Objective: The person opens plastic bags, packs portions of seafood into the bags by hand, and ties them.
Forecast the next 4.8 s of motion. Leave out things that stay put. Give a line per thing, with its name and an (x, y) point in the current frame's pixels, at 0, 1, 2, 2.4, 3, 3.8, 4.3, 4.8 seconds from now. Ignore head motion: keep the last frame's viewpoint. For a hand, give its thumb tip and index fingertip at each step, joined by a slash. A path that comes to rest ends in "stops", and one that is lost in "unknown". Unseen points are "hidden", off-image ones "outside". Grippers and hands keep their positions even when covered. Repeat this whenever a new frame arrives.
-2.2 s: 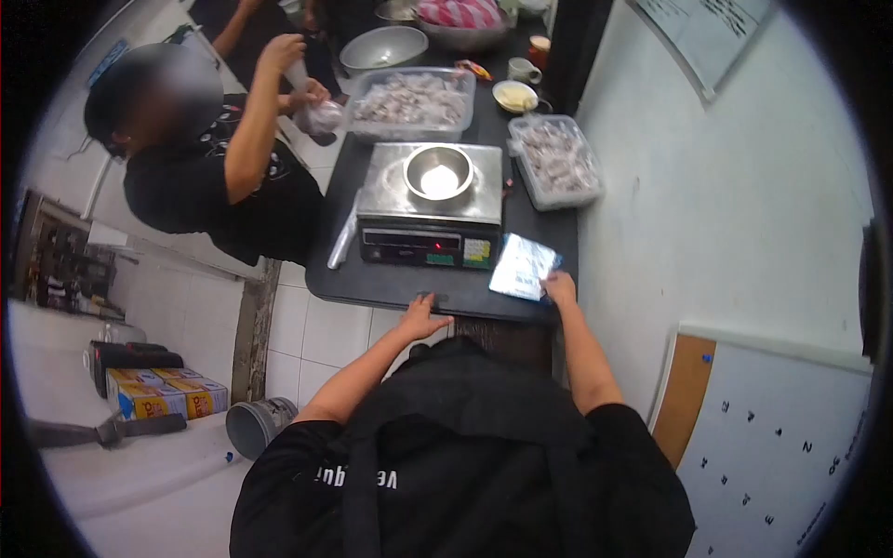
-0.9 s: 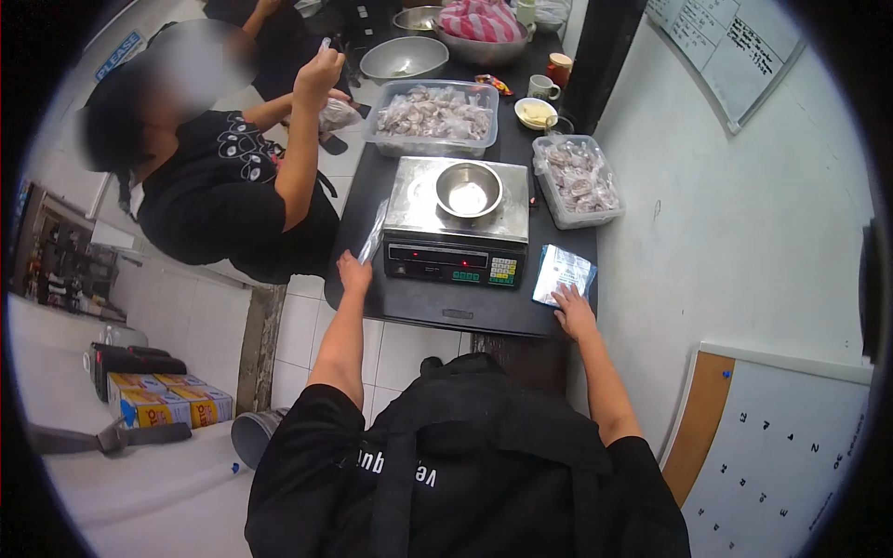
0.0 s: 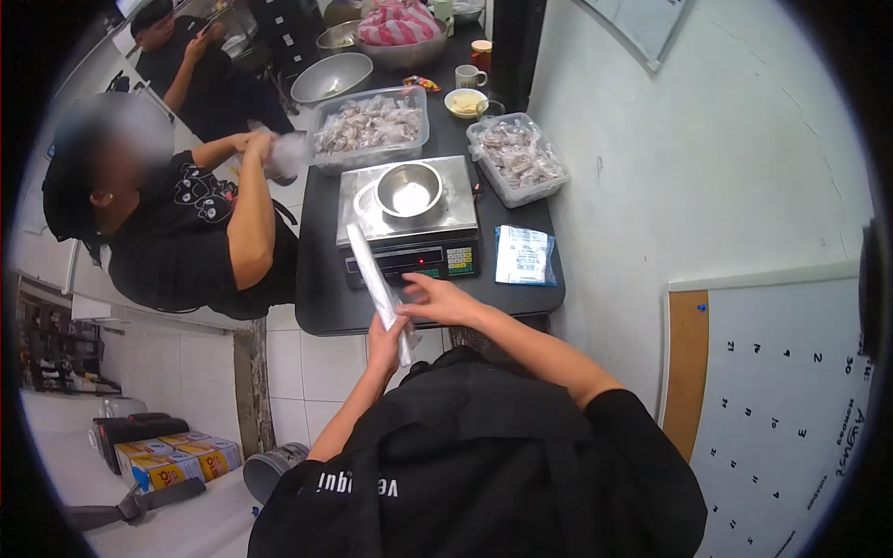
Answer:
roll of clear plastic bags: (378, 293) (460, 294) (432, 316) (350, 302) (340, 184) stops
clear plastic bag: hidden (458, 268) (479, 257) (535, 219) (528, 303) (495, 269) (506, 252) (488, 234)
left hand: (405, 314)/(397, 306) (458, 285)/(457, 277) (400, 276)/(410, 282) (344, 284)/(352, 288) (365, 257)/(339, 251) (467, 254)/(464, 250) (483, 221)/(484, 225) (448, 225)/(465, 226)
right hand: (403, 304)/(405, 285) (466, 280)/(465, 269) (551, 174)/(544, 165) (588, 172)/(578, 179) (514, 252)/(521, 260) (505, 231)/(501, 234) (520, 203)/(529, 203) (523, 227)/(528, 230)

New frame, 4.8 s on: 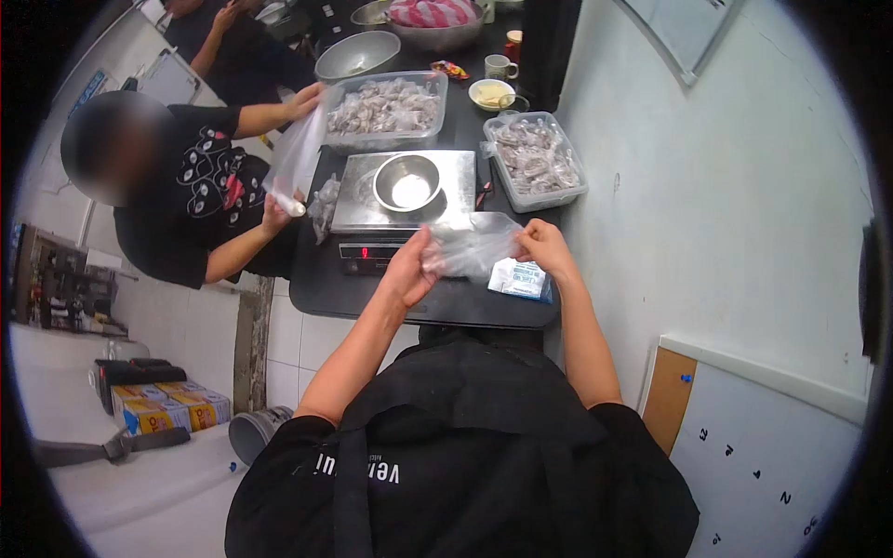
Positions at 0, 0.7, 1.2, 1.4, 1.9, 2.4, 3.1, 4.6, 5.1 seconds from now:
blue and white packet of bags: (520, 276) (520, 276) (520, 276) (520, 276) (524, 266) (505, 235) stops
clear plastic bag: (472, 244) (447, 263) (468, 267) (451, 271) (449, 279) (448, 281) (480, 288) (488, 278) (479, 282)
wrapped seafood portion: hidden hidden hidden hidden hidden hidden (548, 161) (497, 279) (490, 283)
left hand: (425, 230)/(446, 233) (432, 258)/(432, 251) (433, 278)/(430, 266) (406, 251)/(411, 251) (414, 293)/(426, 280) (426, 281)/(427, 252) (463, 291)/(451, 253) (471, 295)/(453, 252) (459, 302)/(443, 259)
right hand: (515, 240)/(520, 244) (466, 245)/(463, 246) (504, 242)/(499, 233) (480, 280)/(474, 268) (527, 283)/(548, 274) (459, 306)/(450, 297) (551, 169)/(546, 158) (515, 229)/(517, 233) (552, 143)/(554, 144)

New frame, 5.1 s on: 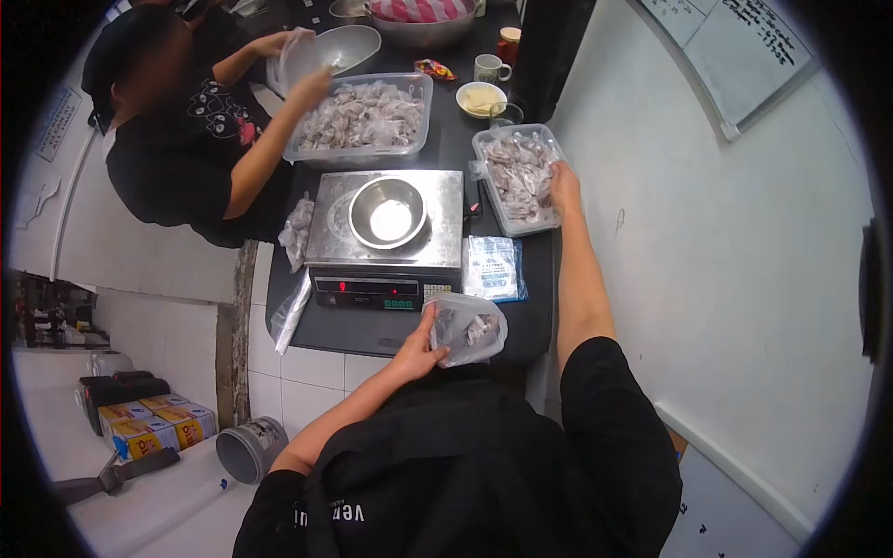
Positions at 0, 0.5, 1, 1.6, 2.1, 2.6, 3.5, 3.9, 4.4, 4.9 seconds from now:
wrapped seafood portion: (547, 170) (548, 163) (473, 313) hidden hidden hidden hidden hidden hidden hidden
wrapped seafood portion: hidden hidden hidden hidden (521, 168) (475, 305) hidden hidden hidden hidden
left hand: (447, 351)/(428, 303) (453, 343)/(436, 294) (458, 336)/(444, 286) (444, 342)/(431, 295) (447, 342)/(432, 290) (451, 342)/(436, 287) (448, 338)/(433, 283) (453, 339)/(435, 286) (446, 339)/(432, 285) (442, 342)/(431, 290)
right hand: (550, 166)/(551, 166) (551, 170)/(546, 166) (492, 315)/(487, 315) (549, 153)/(544, 152) (523, 167)/(521, 166) (491, 280)/(489, 280) (530, 184)/(525, 174) (525, 223)/(519, 217) (581, 148)/(575, 149) (545, 172)/(555, 171)

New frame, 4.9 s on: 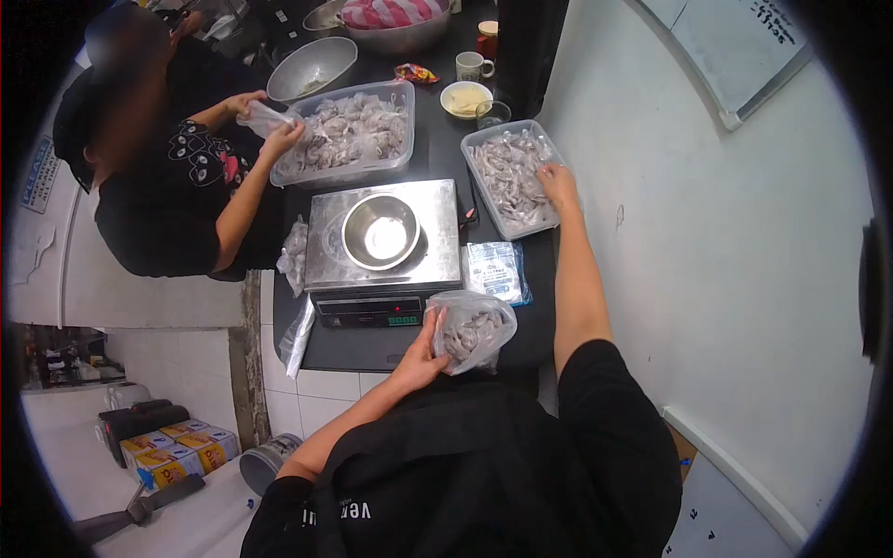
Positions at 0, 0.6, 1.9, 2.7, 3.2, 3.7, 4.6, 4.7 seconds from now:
clear plastic bag: (473, 332) (470, 332) (495, 349) (482, 448) (463, 415) (478, 421) (428, 423) (428, 422)
left hand: (448, 359)/(432, 308) (460, 356)/(435, 299) (482, 362)/(466, 292) (519, 426)/(522, 422) (509, 425)/(503, 418) (505, 429)/(508, 432) (460, 421)/(458, 400) (461, 415)/(456, 408)
right hand: (539, 171)/(548, 168) (490, 335)/(490, 317) (496, 315)/(500, 313) (427, 432)/(451, 417) (436, 415)/(441, 360) (521, 344)/(502, 345) (449, 384)/(460, 368) (439, 368)/(449, 356)

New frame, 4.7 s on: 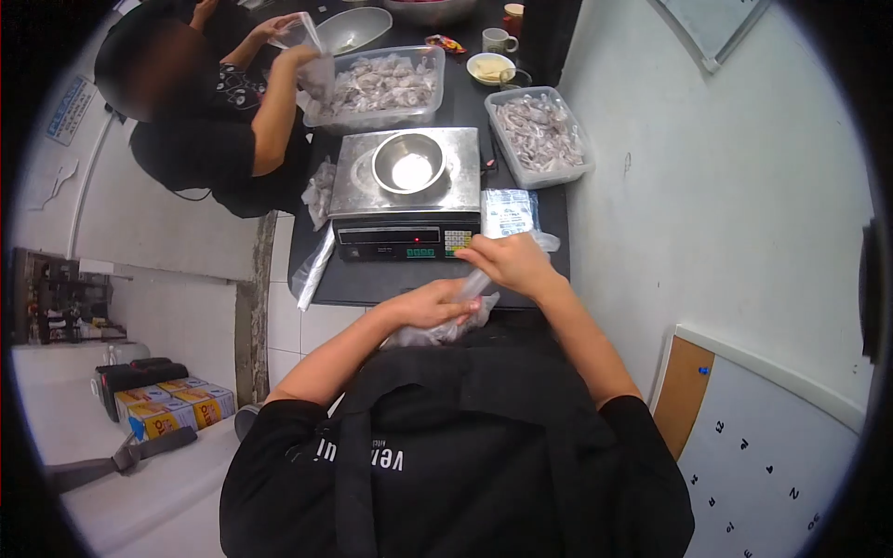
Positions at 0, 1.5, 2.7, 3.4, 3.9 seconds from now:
blue and white packet of bags: (509, 213) (509, 213) (509, 213) (509, 213) (526, 221)
clear plastic bag: (446, 318) (475, 280) stops
left hand: (480, 311)/(475, 311) (487, 270)/(492, 270) (478, 270)/(463, 258) (466, 290)/(462, 270) (472, 282)/(474, 272)
right hand: (463, 259)/(473, 250) (520, 267)/(523, 273) (484, 281)/(478, 267) (489, 266)/(487, 253) (535, 238)/(543, 229)

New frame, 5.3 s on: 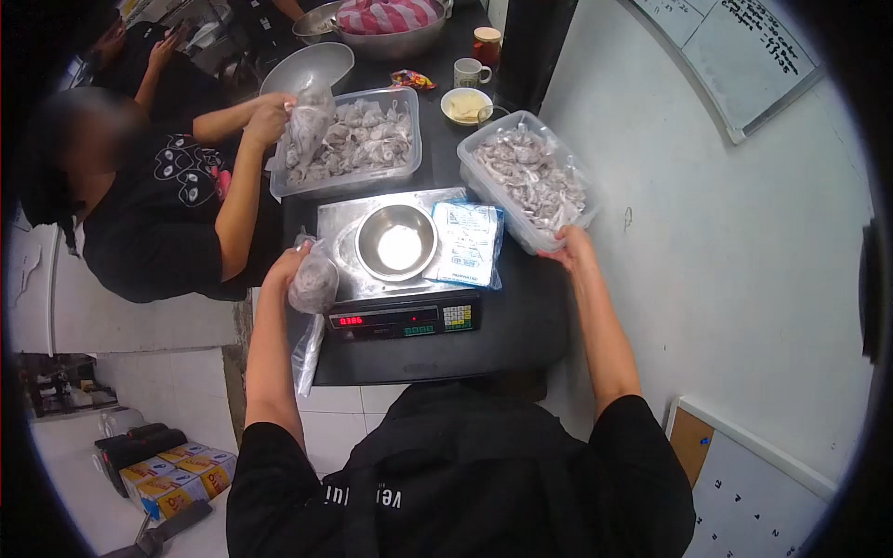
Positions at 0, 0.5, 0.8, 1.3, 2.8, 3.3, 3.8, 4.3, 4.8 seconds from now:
roll of clear plastic bags: (308, 356) (308, 356) (308, 356) (308, 356) (308, 356) (308, 356) (308, 356) (308, 356) (348, 316)
clear plastic bag: (314, 280) (371, 281) (409, 276) (423, 269) (355, 281) stops
small clear tub of wrapped seafood: (530, 180) (538, 163) (538, 215) (510, 321) (520, 332) (531, 344) (568, 454) stops
digital weighing scale: (398, 268) (461, 259) (460, 261) (496, 229) stops
left hand: (309, 239)/(316, 257) (372, 236)/(376, 252) (408, 231)/(409, 238) (417, 227)/(420, 222) (426, 341)/(414, 329) (465, 348)/(459, 331) (459, 352)/(449, 338) (332, 333)/(342, 316) (353, 314)/(360, 323)
right hand: (559, 232)/(555, 226) (591, 230)/(579, 216) (601, 300)/(591, 268) (573, 371)/(567, 346) (573, 331)/(589, 318) (582, 284)/(591, 274) outside (669, 497)/(641, 495) outside

